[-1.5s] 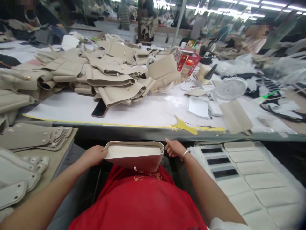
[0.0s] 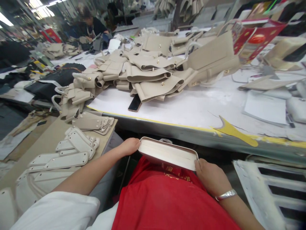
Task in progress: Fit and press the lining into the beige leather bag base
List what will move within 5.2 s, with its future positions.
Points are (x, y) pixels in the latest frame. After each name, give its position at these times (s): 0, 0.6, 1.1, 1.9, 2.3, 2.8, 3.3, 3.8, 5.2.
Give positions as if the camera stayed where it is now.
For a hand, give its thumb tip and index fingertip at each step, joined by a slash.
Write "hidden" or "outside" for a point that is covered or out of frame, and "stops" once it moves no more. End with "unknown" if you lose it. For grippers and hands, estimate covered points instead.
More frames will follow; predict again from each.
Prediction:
left hand: (141, 143)/(139, 148) (141, 140)/(139, 147) (141, 141)/(138, 147) (160, 152)/(159, 150) (181, 174)/(185, 164) (181, 175)/(185, 163) (182, 174)/(185, 162) (182, 173)/(185, 162) (144, 142)/(140, 143)
right hand: (196, 165)/(199, 169) (196, 162)/(200, 170) (196, 163)/(199, 169) (198, 162)/(200, 169) (200, 157)/(197, 167) (196, 161)/(198, 165) (196, 162)/(199, 167) (195, 159)/(198, 166) (189, 158)/(197, 165)

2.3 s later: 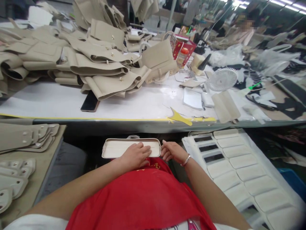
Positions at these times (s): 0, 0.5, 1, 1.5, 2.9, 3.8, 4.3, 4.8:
beige leather bag with cream base lining: (131, 148) (131, 148) (131, 147) (131, 147) (135, 146) (135, 152) (138, 149) (132, 150)
left hand: (148, 162)/(150, 152) (149, 162)/(151, 151) (149, 162)/(150, 150) (149, 161)/(151, 150) (107, 144)/(103, 145) (140, 143)/(144, 143) (141, 144)/(141, 144) (134, 144)/(137, 144)
right hand: (161, 142)/(160, 151) (158, 146)/(160, 149) (159, 147)/(161, 151) (158, 145)/(161, 150) (153, 145)/(159, 150) (153, 143)/(151, 143) (153, 139)/(156, 141) (140, 141)/(144, 140)

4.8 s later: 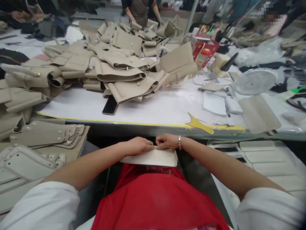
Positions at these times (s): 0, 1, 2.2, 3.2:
left hand: (151, 150)/(153, 151) (124, 150)/(131, 146) (156, 165)/(156, 165) (155, 160)/(152, 161)
right hand: (157, 148)/(161, 146) (135, 147)/(138, 144) (171, 167)/(169, 168) (163, 163)/(160, 169)

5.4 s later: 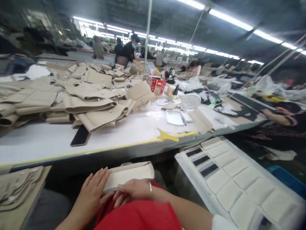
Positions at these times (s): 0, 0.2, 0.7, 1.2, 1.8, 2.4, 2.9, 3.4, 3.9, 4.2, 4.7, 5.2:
yellow forked plastic scraper: (167, 136) (167, 136) (163, 136) (155, 167) (155, 168) (154, 168) (143, 165) (163, 161) (161, 179) (161, 180) (156, 181) (154, 183)
left hand: (110, 189)/(112, 172) (133, 187)/(134, 167) (148, 185)/(145, 164) (146, 149)/(149, 156) (146, 158)/(146, 164) (144, 161)/(141, 170) (137, 166)/(137, 164) (152, 187)/(147, 161) (151, 179)/(151, 158) (148, 178)/(152, 159) (145, 183)/(150, 163) (157, 170)/(156, 155)
right hand: (121, 177)/(119, 183) (158, 143)/(157, 146) (164, 137)/(164, 135) (154, 160)/(158, 164) (150, 160)/(154, 161) (148, 160)/(151, 161) (136, 164)/(138, 162) (163, 163)/(168, 162) (158, 178)/(159, 177) (156, 177)/(157, 177) (151, 176)/(153, 179) (153, 177)/(152, 178)

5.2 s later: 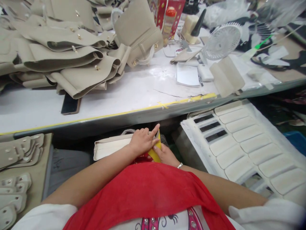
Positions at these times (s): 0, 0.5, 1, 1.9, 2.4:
yellow forked plastic scraper: (156, 150) (173, 150) (119, 132) (104, 133) (106, 132)
left hand: (159, 140)/(158, 125) (120, 131)/(121, 122) (81, 145)/(100, 138) (85, 145)/(102, 143) unknown
right hand: (153, 147)/(153, 148) (167, 145)/(170, 146) (110, 136)/(119, 129) (85, 141)/(97, 139) (88, 142)/(100, 139)

